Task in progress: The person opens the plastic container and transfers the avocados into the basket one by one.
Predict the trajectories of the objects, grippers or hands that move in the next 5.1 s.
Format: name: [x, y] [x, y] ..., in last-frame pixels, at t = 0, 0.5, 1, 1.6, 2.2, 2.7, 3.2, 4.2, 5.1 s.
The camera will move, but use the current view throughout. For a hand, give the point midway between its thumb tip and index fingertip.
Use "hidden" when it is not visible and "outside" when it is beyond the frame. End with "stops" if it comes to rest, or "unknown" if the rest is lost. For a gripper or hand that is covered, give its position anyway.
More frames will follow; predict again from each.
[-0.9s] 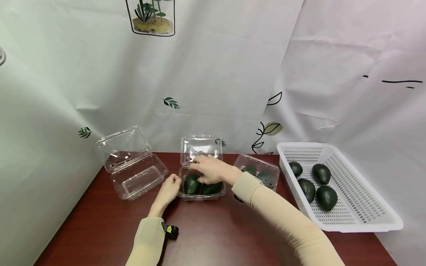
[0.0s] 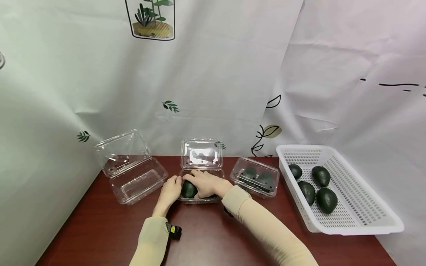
dark green avocado: [189, 188] [194, 182] [217, 165] [266, 147] [297, 155] [306, 161] [304, 167] [310, 173] [310, 173]
right hand: [185, 191] [189, 183] [212, 166] [263, 147] [296, 155] [309, 167] [307, 174] [303, 164] [237, 165]

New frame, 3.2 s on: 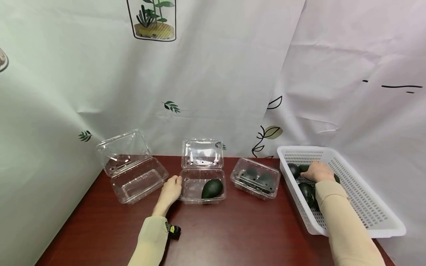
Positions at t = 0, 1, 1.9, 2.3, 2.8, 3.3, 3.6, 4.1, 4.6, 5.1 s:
dark green avocado: [305, 168] [311, 175] stops
dark green avocado: [212, 189] [212, 189] [212, 189] [212, 189] [207, 190] [204, 189] [204, 188] [204, 184] [219, 180] [245, 176]
right hand: [308, 176] [304, 166] [238, 166] [207, 182] [203, 189] [200, 191] [200, 190] [201, 187] [215, 182] [241, 177]

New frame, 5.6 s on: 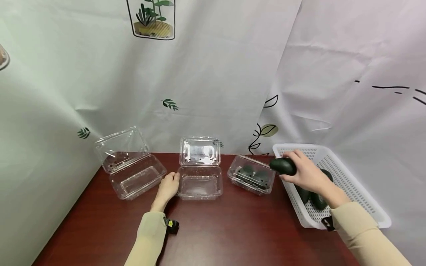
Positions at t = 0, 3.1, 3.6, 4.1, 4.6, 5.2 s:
dark green avocado: [283, 166] [340, 213] stops
left hand: [173, 179] [172, 179] [168, 179] [167, 176] [163, 172] [186, 165]
right hand: [280, 168] [336, 201] [318, 179] [284, 169] [248, 175] [243, 176]

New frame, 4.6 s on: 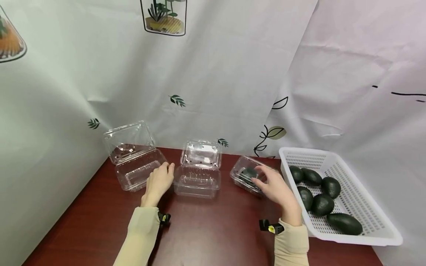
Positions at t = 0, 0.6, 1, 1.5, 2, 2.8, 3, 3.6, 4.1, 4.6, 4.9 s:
left hand: [167, 168] [189, 163] [227, 177] [232, 175] [230, 167] [227, 175] [227, 175] stops
right hand: [251, 177] [246, 178] [243, 179] [243, 178] [238, 180] [229, 187] [228, 184] [228, 184] [233, 177] [242, 189] [259, 189]

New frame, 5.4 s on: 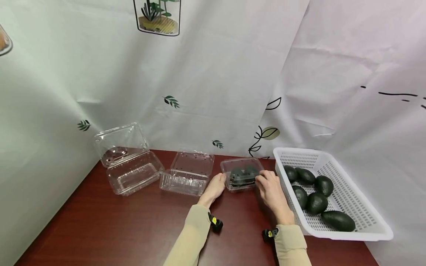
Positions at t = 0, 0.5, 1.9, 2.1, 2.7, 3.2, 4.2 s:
right hand: [254, 183] [255, 177] [255, 138] [254, 137] [252, 137] [250, 139] [234, 176]

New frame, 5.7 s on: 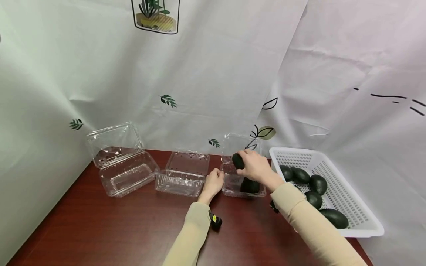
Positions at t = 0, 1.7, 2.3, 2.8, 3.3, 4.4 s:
dark green avocado: [239, 160] hidden hidden [333, 205] stops
dark green avocado: [250, 185] [250, 185] [250, 185] [250, 185] [250, 185] [239, 180]

